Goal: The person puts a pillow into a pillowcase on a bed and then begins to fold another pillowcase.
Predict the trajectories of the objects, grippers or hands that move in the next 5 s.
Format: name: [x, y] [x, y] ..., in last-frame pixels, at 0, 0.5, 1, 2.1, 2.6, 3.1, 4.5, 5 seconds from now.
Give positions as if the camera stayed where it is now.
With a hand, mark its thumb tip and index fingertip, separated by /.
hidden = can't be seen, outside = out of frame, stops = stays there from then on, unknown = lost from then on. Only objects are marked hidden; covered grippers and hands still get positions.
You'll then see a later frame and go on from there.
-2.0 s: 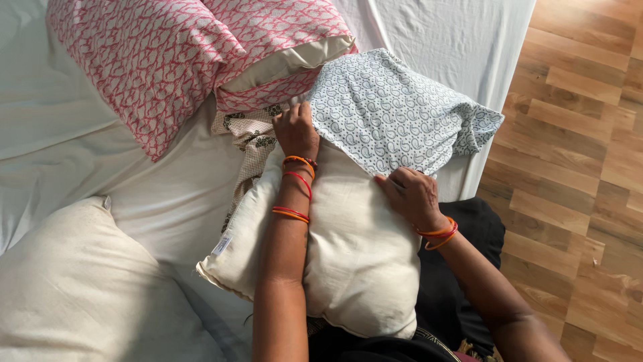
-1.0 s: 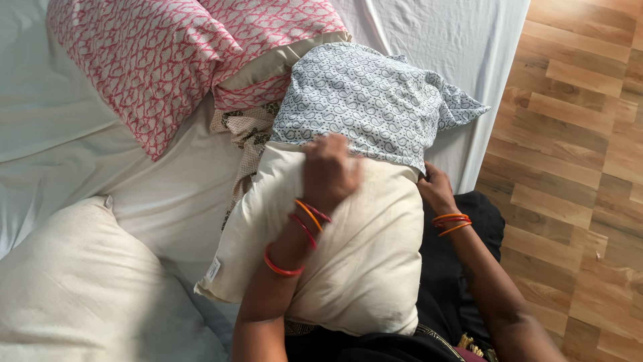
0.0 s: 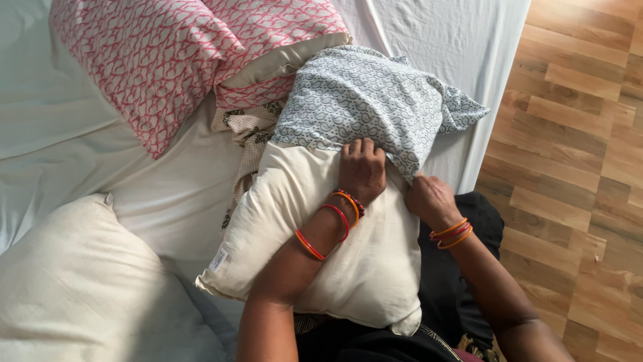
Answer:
cream pillow: [347, 236] [351, 214] [344, 227] [350, 220] [325, 200] [320, 204] [357, 237] [375, 245]
blue paisley pillowcase: [367, 106] [373, 97] [381, 115] [364, 94] [393, 87] [389, 104] [432, 79] [421, 104]
left hand: [379, 165]/[376, 160] [350, 144]/[347, 145] [327, 136]/[321, 128] [354, 150]/[341, 136] [419, 192]/[412, 138] [411, 203]/[413, 197] [396, 206]/[388, 159] [395, 184]/[389, 156]
right hand: [410, 185]/[415, 186] [397, 137]/[399, 135] [366, 188]/[383, 193] [422, 150]/[417, 169] [441, 127]/[434, 143] [394, 164]/[398, 147] [376, 151]/[372, 113] [350, 175]/[352, 175]

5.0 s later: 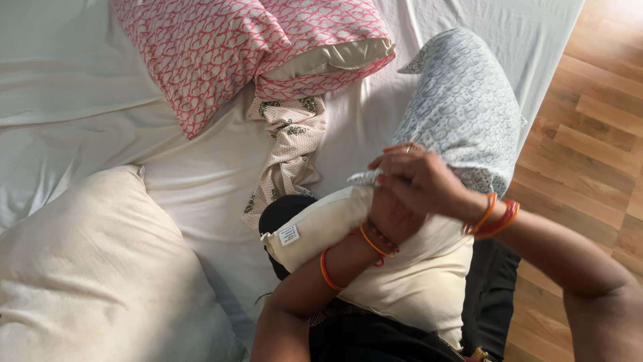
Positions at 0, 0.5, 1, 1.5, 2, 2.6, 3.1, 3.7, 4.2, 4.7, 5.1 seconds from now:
cream pillow: [402, 251] [375, 228] [380, 228] [377, 234] [384, 231] [383, 232] [392, 265] [347, 223] [350, 222] [350, 217] [368, 238]
blue paisley pillowcase: [462, 116] [422, 114] [422, 114] [431, 123] [431, 124] [435, 123] [424, 158] [401, 117] [399, 121] [396, 121] [408, 114]
left hand: [425, 193]/[422, 165] [348, 150]/[343, 152] [369, 160]/[351, 160] [338, 142]/[336, 146] [342, 139]/[339, 148] [350, 136]/[353, 135] [334, 193]/[338, 192] [438, 230]/[439, 201] [421, 247]/[427, 219] [410, 202]/[408, 195] [397, 187]/[389, 185]
right hand: [384, 180]/[385, 180] [396, 175]/[408, 137] [441, 175]/[439, 174] [426, 195]/[434, 187] [476, 197]/[492, 185] [482, 190]/[477, 180] [503, 235]/[492, 227] [462, 189]/[461, 180] [462, 206]/[454, 212] [449, 226]/[453, 221] [402, 187]/[400, 164]

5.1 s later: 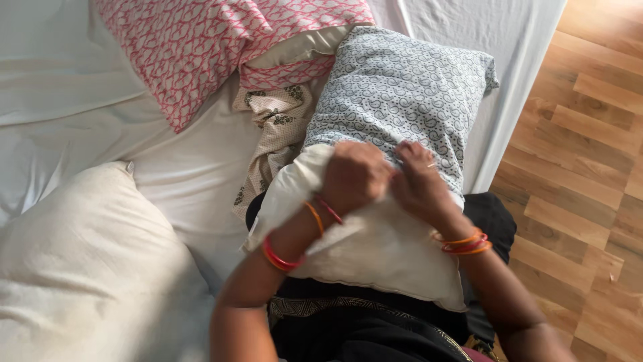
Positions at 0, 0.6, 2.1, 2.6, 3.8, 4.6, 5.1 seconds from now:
cream pillow: [362, 226] [403, 228] [417, 258] [408, 280] [348, 188] [333, 177] [349, 184]
blue paisley pillowcase: [402, 101] [419, 111] [411, 140] [459, 120] [418, 100] [420, 101] [429, 101]
left hand: [390, 174]/[382, 173] [393, 214]/[382, 191] [344, 235]/[348, 225] [337, 207]/[331, 192] [424, 260]/[436, 230] [393, 221]/[406, 200] [441, 248]/[451, 229]
right hand: [396, 175]/[394, 152] [424, 173]/[423, 148] [471, 192]/[483, 181] [504, 219]/[513, 221] [446, 157]/[452, 161] [442, 192]/[435, 192] [435, 177]/[445, 169]

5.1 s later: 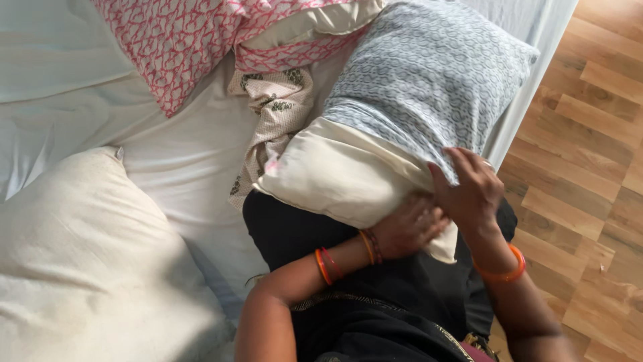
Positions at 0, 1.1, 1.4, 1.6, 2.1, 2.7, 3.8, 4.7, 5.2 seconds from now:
cream pillow: [347, 171] [393, 212] [389, 240] [381, 236] [348, 211] [360, 211] [321, 163] [345, 171] [349, 180]
blue paisley pillowcase: [432, 85] [440, 95] [437, 109] [431, 106] [418, 108] [416, 104] [414, 80] [420, 81] [420, 88]
left hand: [438, 237]/[449, 219] [364, 185]/[359, 156] [375, 190]/[367, 176] [351, 177]/[342, 178] [294, 156]/[292, 141] [288, 168]/[293, 154] [379, 190]/[387, 164] [403, 232]/[412, 191] [413, 219]/[440, 209]
right hand: [435, 165]/[446, 157] [385, 148]/[371, 120] [359, 187]/[340, 169] [361, 185]/[347, 165] [369, 188]/[365, 174] [424, 195]/[417, 164] [440, 172]/[451, 142] [440, 206]/[454, 205] [463, 221]/[468, 223]

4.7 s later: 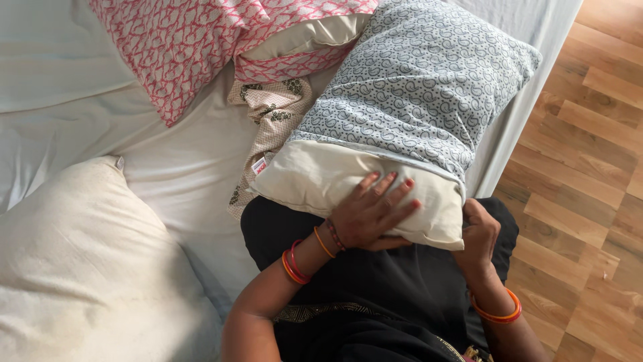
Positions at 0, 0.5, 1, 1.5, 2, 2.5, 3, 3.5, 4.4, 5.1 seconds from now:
cream pillow: [347, 176] [350, 185] [331, 187] [363, 195] [391, 193] [399, 215] [372, 193] [408, 187] [338, 246] [385, 248]
blue paisley pillowcase: [422, 85] [422, 93] [425, 98] [429, 94] [442, 89] [438, 94] [435, 98] [453, 98] [410, 132] [413, 122]
left hand: [406, 237]/[415, 196] [416, 225]/[443, 215] [400, 217]/[397, 210] [331, 178]/[312, 166] [387, 202]/[366, 166] [375, 207]/[365, 179] [352, 175]/[345, 159] [360, 212]/[373, 217] [313, 206]/[300, 178] [331, 229]/[316, 215]
right hand: [443, 211]/[457, 210] [466, 226]/[471, 229] [381, 180]/[386, 167] [386, 178]/[388, 173] [388, 133]/[389, 128] [398, 169]/[404, 176] [375, 240]/[392, 180] [396, 178]/[433, 150] [351, 239]/[348, 234] [438, 217]/[439, 200]

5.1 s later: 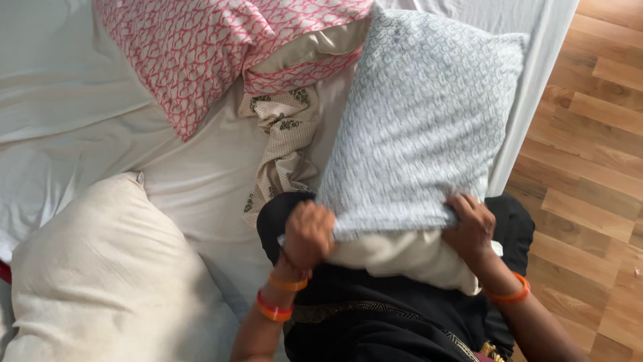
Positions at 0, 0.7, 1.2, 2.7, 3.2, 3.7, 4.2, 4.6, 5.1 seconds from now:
cream pillow: [397, 251] [398, 243] [398, 207] [372, 175] [367, 139] [370, 165] [363, 180] [357, 189] [364, 184]
blue paisley pillowcase: [417, 126] [409, 126] [438, 104] [439, 102] [448, 87] [442, 90] [431, 106] [428, 114] [418, 110]
left hand: [342, 234]/[327, 222] [354, 176]/[338, 171] [335, 120]/[322, 113] [343, 126]/[334, 117] [300, 132]/[289, 117] [362, 212]/[353, 199] [358, 243]/[359, 240] [364, 236]/[361, 233] [361, 233]/[359, 228]
right hand: [448, 218]/[448, 201] [472, 223]/[464, 209] [460, 185]/[473, 176] [384, 235]/[395, 189] [399, 181]/[383, 148] [403, 167]/[387, 151] [391, 179]/[377, 171] [384, 250]/[376, 223] [425, 220]/[409, 212]

